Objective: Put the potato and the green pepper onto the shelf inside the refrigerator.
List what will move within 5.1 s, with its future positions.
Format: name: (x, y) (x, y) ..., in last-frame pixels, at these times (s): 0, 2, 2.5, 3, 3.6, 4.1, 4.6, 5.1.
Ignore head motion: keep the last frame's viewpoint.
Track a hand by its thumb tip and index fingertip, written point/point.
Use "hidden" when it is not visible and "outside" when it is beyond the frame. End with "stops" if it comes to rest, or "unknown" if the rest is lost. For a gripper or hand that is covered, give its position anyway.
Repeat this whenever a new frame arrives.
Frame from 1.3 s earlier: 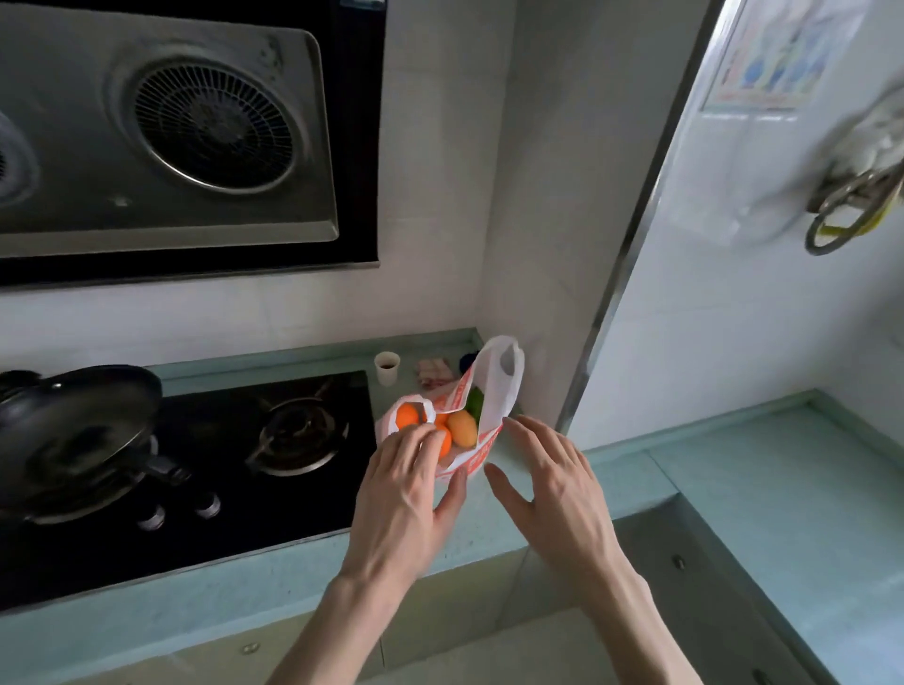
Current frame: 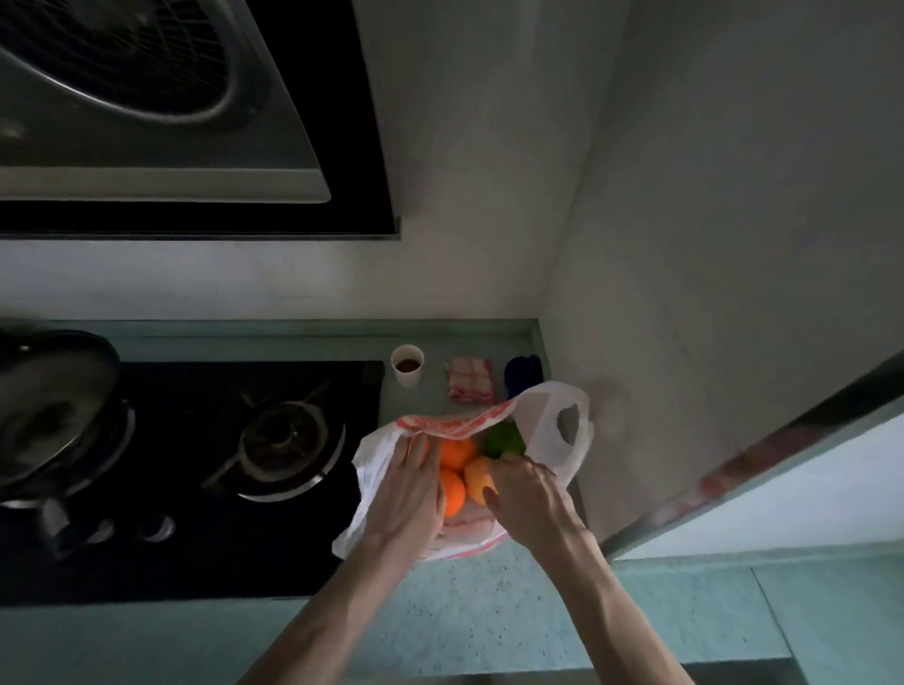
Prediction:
yellow potato: (480, 479) (480, 479) (484, 474) (431, 465) (438, 443) (440, 455) (363, 460) outside
green bell pepper: (503, 441) (495, 440) hidden hidden (476, 436) (513, 451) (463, 412) (161, 554)
white plastic bag with red print: (469, 473) (482, 449) (482, 459) stops
right hand: (488, 475)/(490, 477) (493, 440)/(486, 416) (505, 468)/(502, 448) (489, 437)/(485, 426) (462, 439)/(482, 410) (488, 462)/(519, 443) (474, 418)/(473, 413) (94, 624)/(108, 554)

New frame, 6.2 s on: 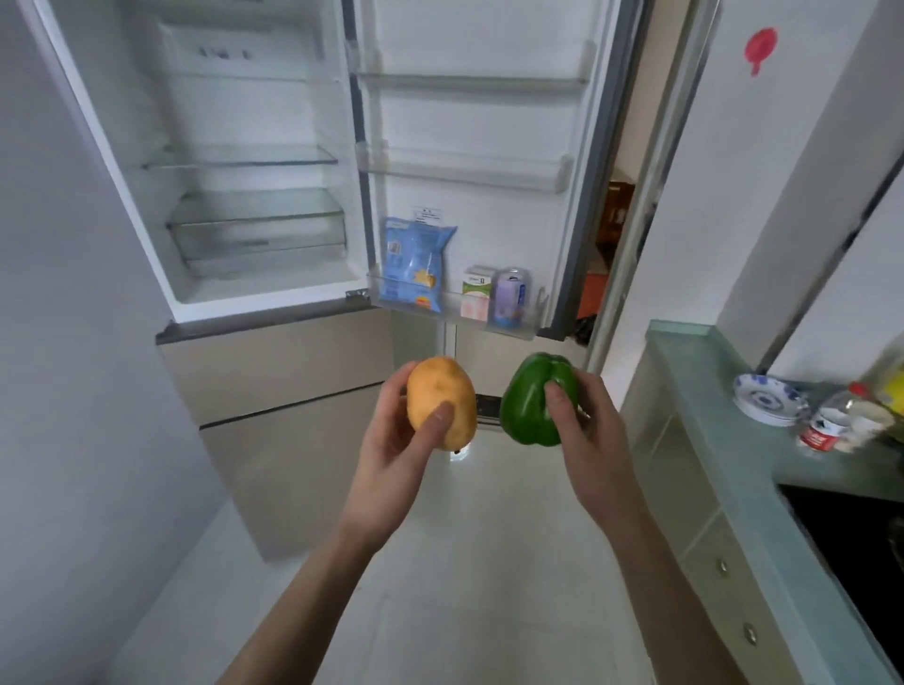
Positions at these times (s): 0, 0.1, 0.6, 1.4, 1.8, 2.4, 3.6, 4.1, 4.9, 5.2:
yellow potato: (441, 403) (410, 394) (306, 307) (236, 239) (205, 217) (212, 210) stops
green bell pepper: (538, 400) (505, 382) (388, 305) (293, 230) (253, 210) (273, 197) (257, 194) stops
left hand: (448, 411)/(429, 368) (412, 402)/(399, 362) (306, 300)/(295, 282) (240, 230)/(225, 226) (206, 207)/(190, 201) (214, 199)/(196, 195) (215, 189)/(196, 193) (220, 203)/(200, 200) (217, 208)/(205, 201) (244, 215)/(237, 202)
right hand: (549, 391)/(548, 373) (513, 373)/(512, 356) (393, 291)/(392, 281) (295, 219)/(300, 211) (252, 199)/(261, 194) (268, 180)/(274, 181) (243, 185)/(256, 189) (246, 190)/(264, 188) (253, 209)/(269, 195) (280, 219)/(297, 201)

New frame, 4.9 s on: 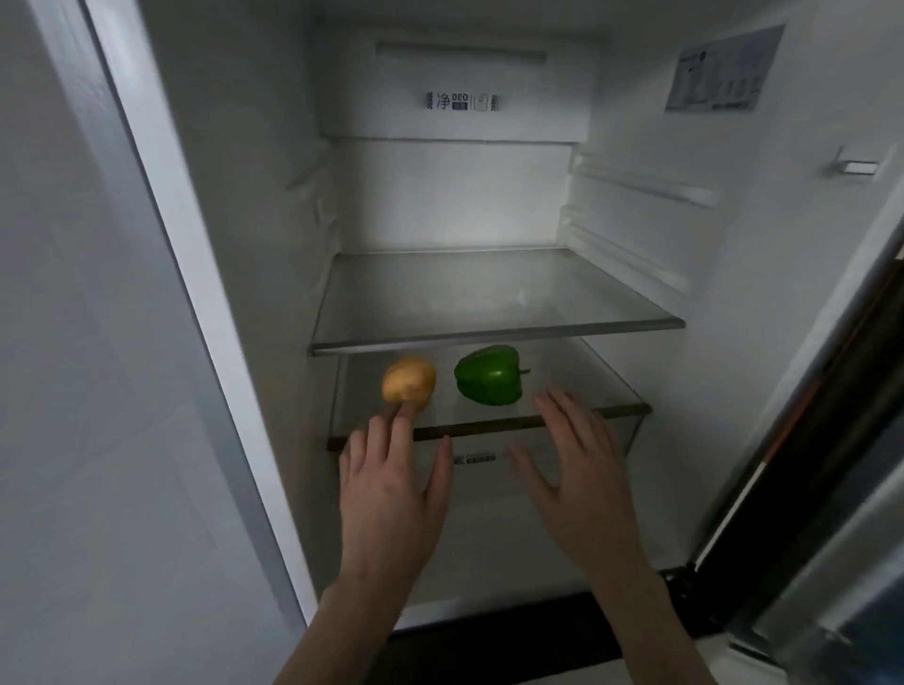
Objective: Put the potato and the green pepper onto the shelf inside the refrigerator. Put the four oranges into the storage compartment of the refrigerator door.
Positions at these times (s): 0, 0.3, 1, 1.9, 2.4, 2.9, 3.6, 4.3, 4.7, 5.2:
left hand: (442, 443)/(413, 409) (514, 484)/(491, 435) outside unknown
right hand: (517, 442)/(539, 396) (594, 496)/(630, 442) outside unknown

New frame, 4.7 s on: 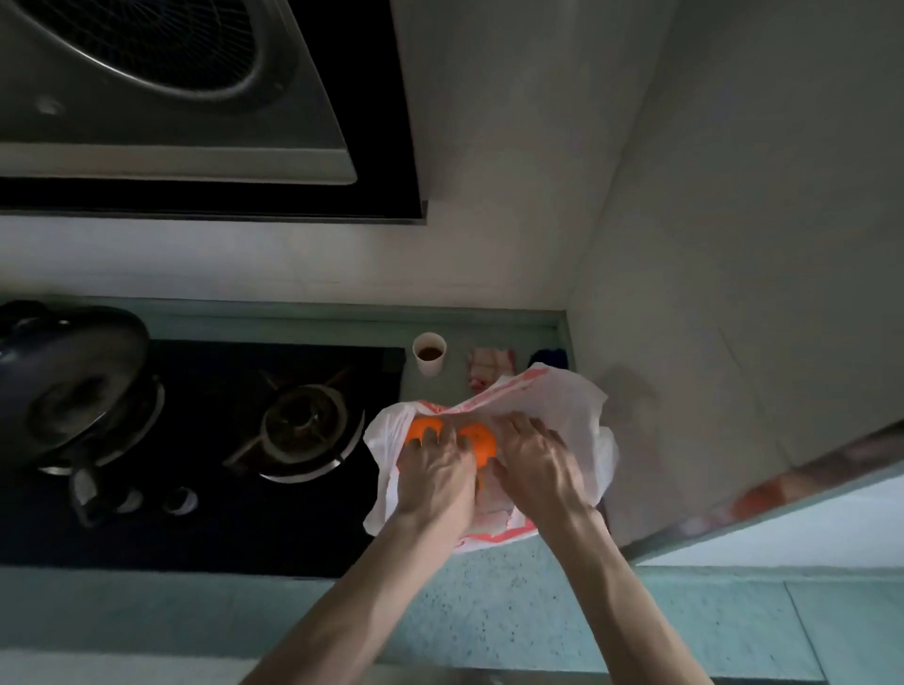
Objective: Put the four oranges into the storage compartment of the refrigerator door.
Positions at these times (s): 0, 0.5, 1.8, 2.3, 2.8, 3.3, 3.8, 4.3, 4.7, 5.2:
orange: (465, 491) (468, 485) (469, 467) (350, 453) outside hidden hidden hidden hidden hidden
orange: (476, 443) (470, 442) (511, 437) (454, 375) outside hidden hidden hidden hidden hidden
left hand: (464, 474)/(456, 446) (460, 494)/(450, 456) (494, 479)/(449, 424) (385, 488)/(316, 420) outside unknown
right hand: (497, 460)/(490, 424) (482, 446)/(476, 423) (496, 467)/(519, 416) (412, 420)/(448, 332) outside unknown

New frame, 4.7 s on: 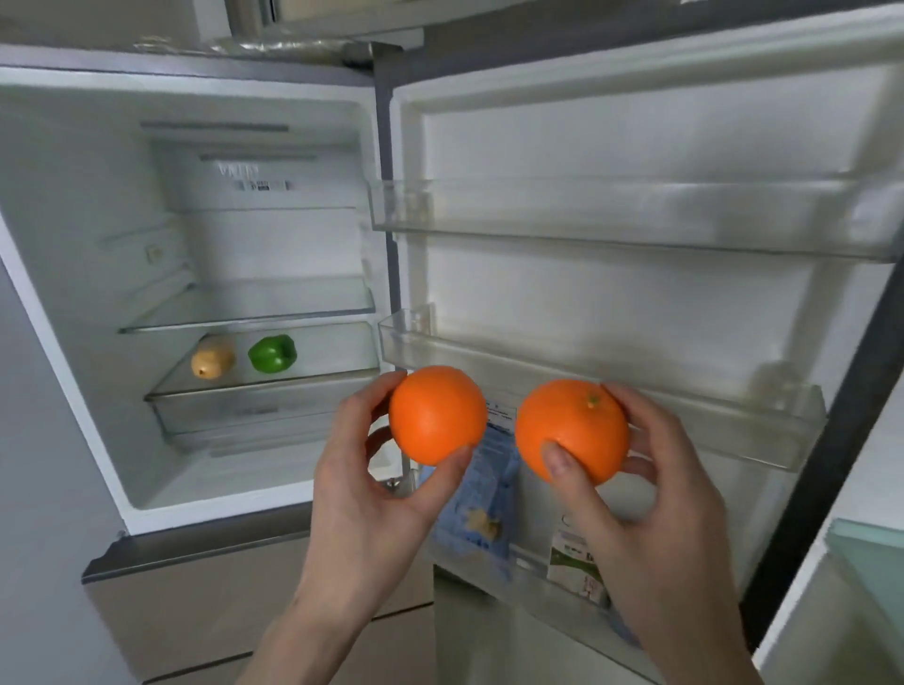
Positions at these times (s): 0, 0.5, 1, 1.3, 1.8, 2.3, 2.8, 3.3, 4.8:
orange: (438, 415) (459, 322) (479, 327) (480, 339) (471, 346) (462, 333) (462, 333) hidden hidden
orange: (572, 432) (529, 310) (520, 330) (513, 341) (500, 338) (501, 337) (501, 337) hidden hidden
left hand: (470, 460)/(414, 379) (445, 336)/(410, 268) (455, 326)/(443, 272) (444, 319)/(451, 291) (433, 314)/(431, 279) (468, 400)/(476, 353) outside/(744, 570) unknown
right hand: (560, 466)/(604, 389) (481, 315)/(543, 263) (467, 317)/(515, 297) (466, 317)/(512, 299) (474, 303)/(518, 285) (532, 428)/(590, 385) unknown

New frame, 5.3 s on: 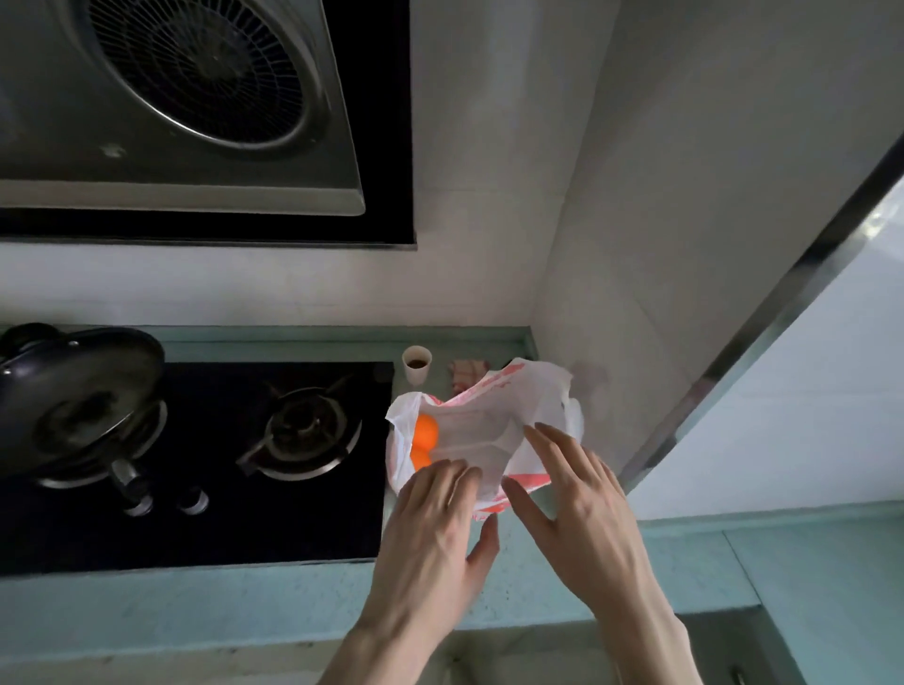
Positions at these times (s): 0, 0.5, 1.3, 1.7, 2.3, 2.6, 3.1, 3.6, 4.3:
orange: (420, 458) (420, 458) hidden hidden (436, 428) (425, 421) (441, 418) (416, 384) outside
orange: (424, 432) (424, 432) (424, 432) (424, 432) (431, 435) (420, 436) (460, 435) (477, 379) outside
white plastic bag with red print: (484, 435) (484, 435) (465, 456) (465, 458) (475, 448) stops
left hand: (493, 518)/(482, 484) (477, 458)/(464, 451) (428, 475)/(414, 438) (424, 470)/(421, 449) (441, 433)/(411, 377) (437, 428)/(404, 366) (456, 428)/(431, 387) (448, 405)/(402, 357) outside
right hand: (511, 478)/(529, 431) (486, 443)/(485, 414) (476, 434)/(478, 415) (479, 429)/(475, 412) (436, 449)/(442, 417) (416, 452)/(429, 417) (447, 440)/(469, 415) (462, 392)/(476, 350) outside

